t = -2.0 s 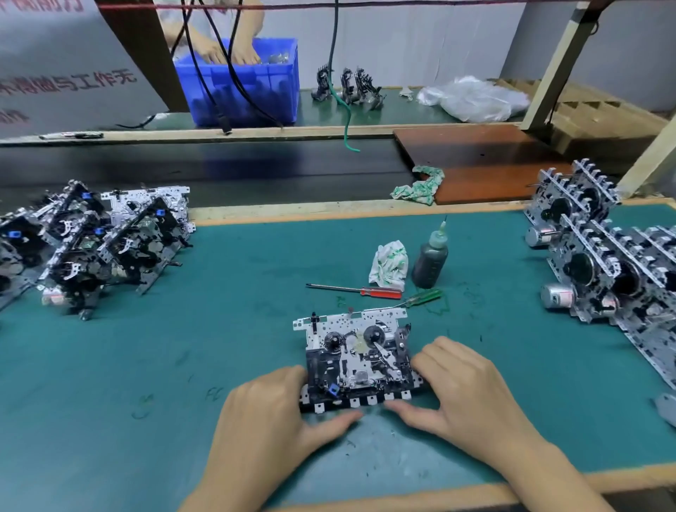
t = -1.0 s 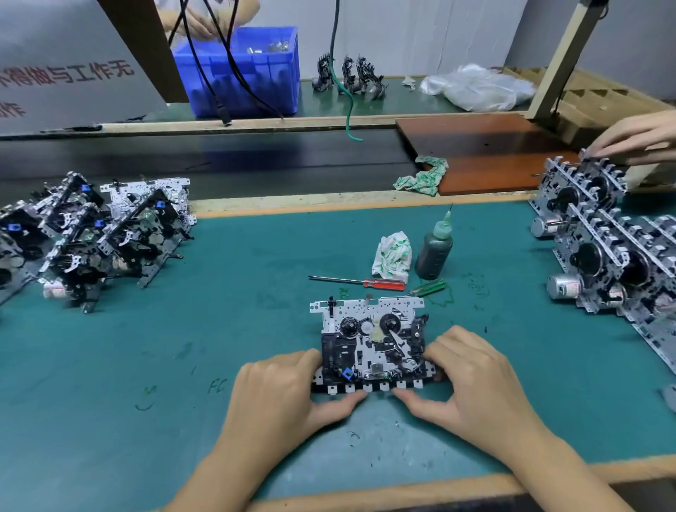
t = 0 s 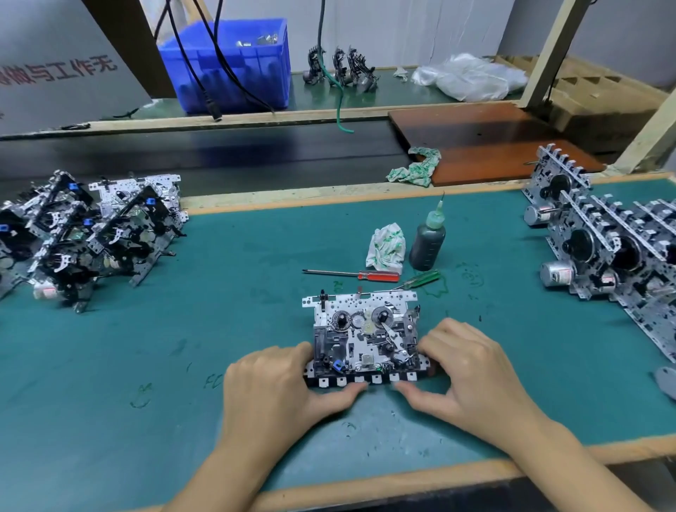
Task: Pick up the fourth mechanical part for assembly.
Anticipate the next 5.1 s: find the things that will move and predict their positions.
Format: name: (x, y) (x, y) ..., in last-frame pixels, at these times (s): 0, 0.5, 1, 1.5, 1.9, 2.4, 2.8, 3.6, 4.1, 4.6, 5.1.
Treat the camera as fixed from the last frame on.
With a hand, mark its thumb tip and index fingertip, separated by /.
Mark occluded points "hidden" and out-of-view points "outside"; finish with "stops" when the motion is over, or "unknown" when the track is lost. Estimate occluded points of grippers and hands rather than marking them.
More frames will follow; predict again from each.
cassette deck mechanism with motor: (365, 338) (370, 344) (363, 344) (371, 348) (366, 343) (365, 343) (372, 345) (349, 331) (355, 331) (362, 331) (363, 329)
left hand: (362, 383)/(303, 385) (374, 412)/(301, 403) (363, 383)/(297, 399) (371, 416)/(305, 408) (348, 385)/(297, 396) (362, 385)/(302, 395) (373, 407)/(317, 398) (306, 292)/(273, 364) (350, 306)/(344, 292) (363, 302)/(373, 303) (358, 302)/(365, 304)
right hand: (394, 377)/(427, 365) (390, 382)/(431, 362) (390, 391)/(430, 370) (390, 378)/(436, 365) (392, 382)/(429, 362) (392, 397)/(431, 370) (391, 380)/(436, 368) (382, 288)/(410, 353) (366, 349)/(375, 309) (366, 338)/(370, 308) (361, 337)/(366, 300)

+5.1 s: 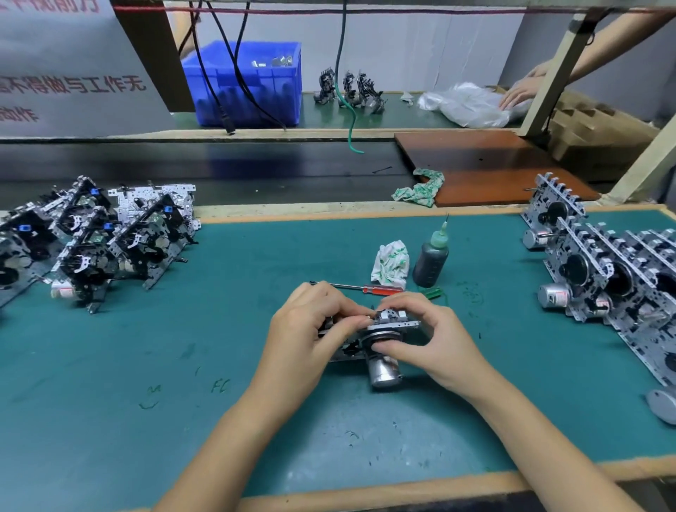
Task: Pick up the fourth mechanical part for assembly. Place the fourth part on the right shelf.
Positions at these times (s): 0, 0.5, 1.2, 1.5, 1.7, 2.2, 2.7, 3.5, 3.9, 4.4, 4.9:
cassette deck mechanism with motor: (370, 340) (363, 342) (359, 342) (392, 339) (480, 348) outside outside hidden hidden hidden hidden
cassette deck mechanism with motor: (152, 242) (152, 242) (152, 242) (152, 242) (152, 242) (152, 242) (152, 242) (152, 242) (152, 239) (241, 274) (278, 269)
left hand: (366, 313)/(374, 316) (367, 314)/(373, 316) (327, 322)/(336, 316) (360, 315)/(370, 316) (447, 305)/(455, 305) (675, 411)/(615, 358) (646, 443)/(610, 395) (203, 355)/(205, 342) (89, 309)/(91, 284) (227, 298)/(200, 243) (271, 271)/(255, 232)
right hand: (367, 348)/(373, 313) (402, 332)/(392, 307) (333, 315)/(369, 310) (372, 319)/(407, 320) (455, 323)/(499, 327) (658, 330)/outside (659, 321)/outside (222, 372)/(227, 353) (141, 206)/(112, 191) (256, 256)/(254, 264) (300, 260)/(299, 276)

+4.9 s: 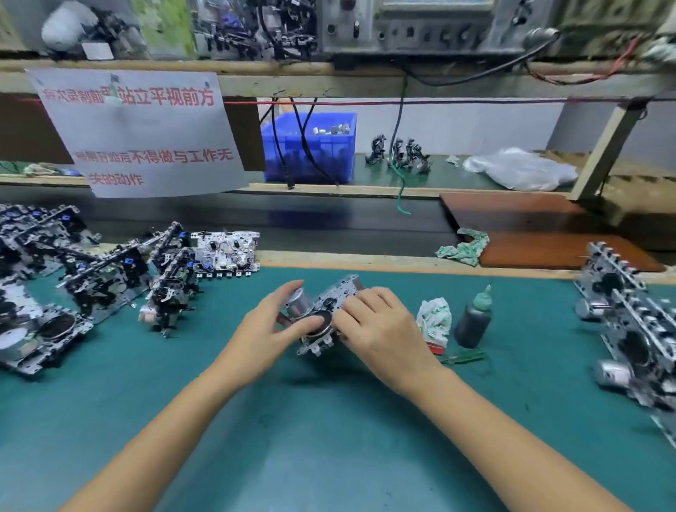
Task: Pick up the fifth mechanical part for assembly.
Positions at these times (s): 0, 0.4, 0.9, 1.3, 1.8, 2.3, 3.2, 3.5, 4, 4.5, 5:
cassette deck mechanism with motor: (325, 315) (298, 327) (384, 389) (394, 393) (399, 395) (395, 392) (402, 354) (402, 352) (366, 351) (377, 365) (378, 364)
green-handled screwdriver: (456, 360) (456, 360) (456, 360) (456, 360) (456, 360) (456, 360) (456, 360) (456, 360) (429, 371) (455, 407) (453, 411)
left hand: (322, 318)/(310, 281) (280, 304)/(275, 289) (382, 357)/(388, 333) (373, 435)/(375, 318) (378, 423)/(391, 321) (380, 453)/(383, 323) (337, 307)/(383, 367) (353, 307)/(429, 339) (346, 298)/(405, 325) (347, 314)/(409, 342) (359, 315)/(412, 343)
right hand: (349, 310)/(347, 325) (310, 325)/(315, 344) (383, 411)/(391, 396) (443, 334)/(442, 344) (452, 328)/(450, 340) (404, 412)/(395, 333) (436, 352)/(369, 354) (440, 336)/(368, 346) (425, 382)/(430, 371) (410, 356)/(430, 395) (403, 366)/(420, 408)

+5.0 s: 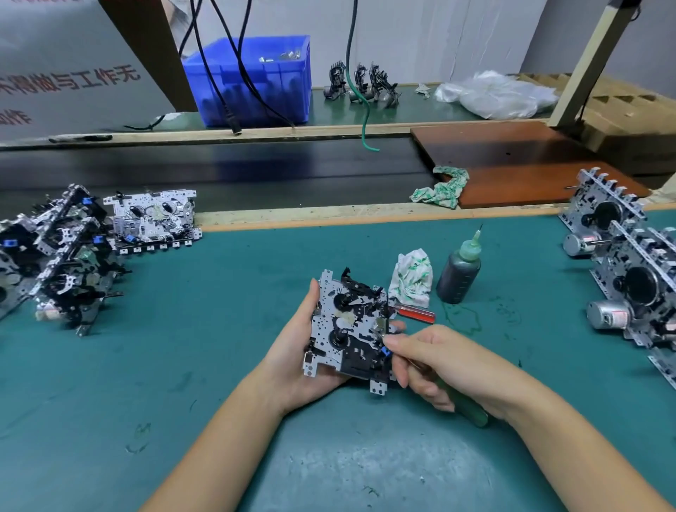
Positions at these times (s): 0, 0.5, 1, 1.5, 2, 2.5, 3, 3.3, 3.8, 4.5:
cassette deck mechanism with motor: (352, 330) (354, 332) (356, 336) (349, 325) (345, 346) (380, 370) (374, 364) (383, 370) (383, 373) (388, 373)
green-handled screwdriver: (441, 386) (460, 389) (462, 392) (469, 360) (435, 326) (455, 333) stops
left hand: (322, 280)/(387, 307) (326, 282)/(386, 309) (330, 280)/(387, 311) (293, 269)/(377, 307) (321, 273)/(385, 322) (318, 279)/(356, 338) (378, 424)/(315, 426) (376, 446)/(311, 429) (385, 434)/(311, 431) (392, 467)/(322, 430)
right hand: (379, 337)/(402, 385) (383, 336)/(435, 384) (381, 338)/(439, 376) (418, 303)/(423, 336) (402, 354)/(404, 310) (415, 413)/(447, 385) (411, 399)/(449, 391) (410, 405)/(454, 399) (415, 416)/(458, 404) (408, 414)/(463, 404)

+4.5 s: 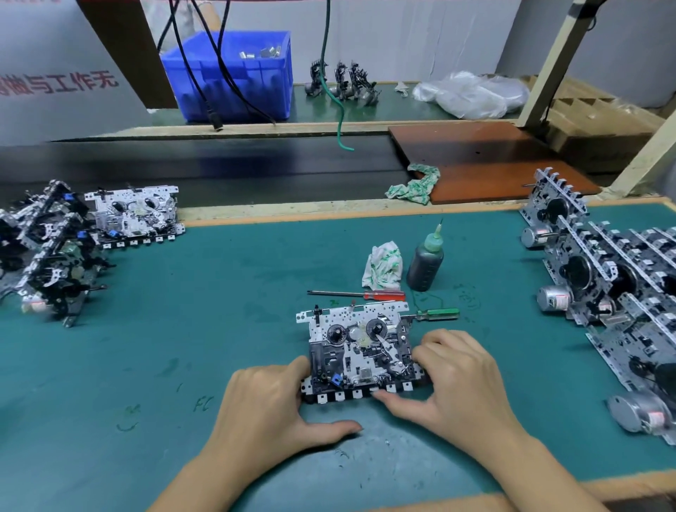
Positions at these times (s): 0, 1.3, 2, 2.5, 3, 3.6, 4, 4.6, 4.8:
cassette deck mechanism with motor: (359, 352) (339, 327) (351, 308) (351, 309) (351, 308) (350, 307) (282, 339) (387, 357) (407, 371)
dark squeeze bottle with green nozzle: (426, 262) (426, 262) (456, 254) (434, 283) (427, 285) (455, 260) (437, 270) (445, 275) (445, 275)
left hand: (360, 431)/(300, 403) (356, 376)/(294, 388) (361, 358)/(308, 360) (361, 356)/(310, 349) (360, 357)/(308, 344) (360, 355)/(313, 357) (284, 406)/(223, 368) (434, 419)/(400, 335) (399, 438)/(399, 304)
right hand: (376, 386)/(424, 378) (394, 327)/(410, 303) (452, 249)/(454, 240) (417, 257)/(429, 282) (409, 266)/(415, 280) (447, 244)/(460, 248) (414, 276)/(444, 259) (432, 271)/(405, 301) (427, 299)/(409, 320)

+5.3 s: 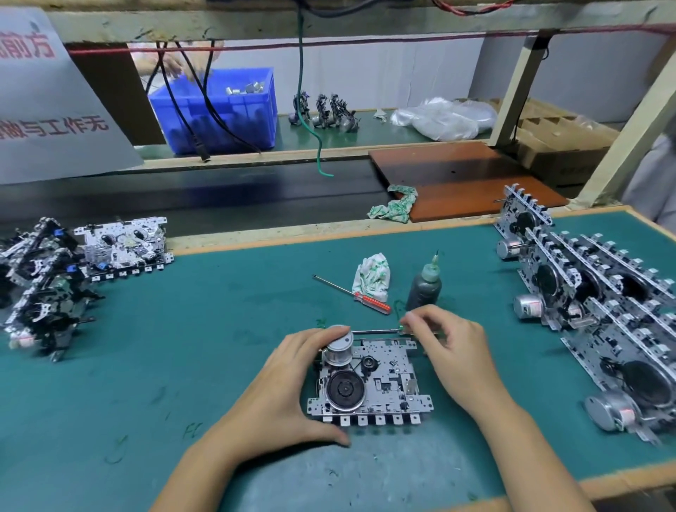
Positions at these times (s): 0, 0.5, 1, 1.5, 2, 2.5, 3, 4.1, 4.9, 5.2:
cassette deck mechanism with motor: (370, 380) (367, 380) (299, 379) (353, 381) (357, 373) (359, 371) (360, 370) (362, 370) (359, 370) (339, 374)
left hand: (358, 448)/(351, 326) (348, 370)/(337, 351) (353, 419)/(300, 407) (351, 382)/(342, 359) (352, 345)/(357, 339) (349, 342)/(357, 339) (350, 339)/(354, 335) (350, 344)/(353, 342) (352, 347)/(361, 344) (334, 357)/(329, 346)
right hand: (405, 315)/(401, 325) (407, 360)/(411, 392) (284, 353)/(305, 308) (354, 393)/(354, 359) (356, 385)/(360, 348) (358, 383)/(357, 348) (374, 379)/(390, 368) (391, 390)/(390, 366) (353, 375)/(352, 344) (334, 365)/(359, 337)

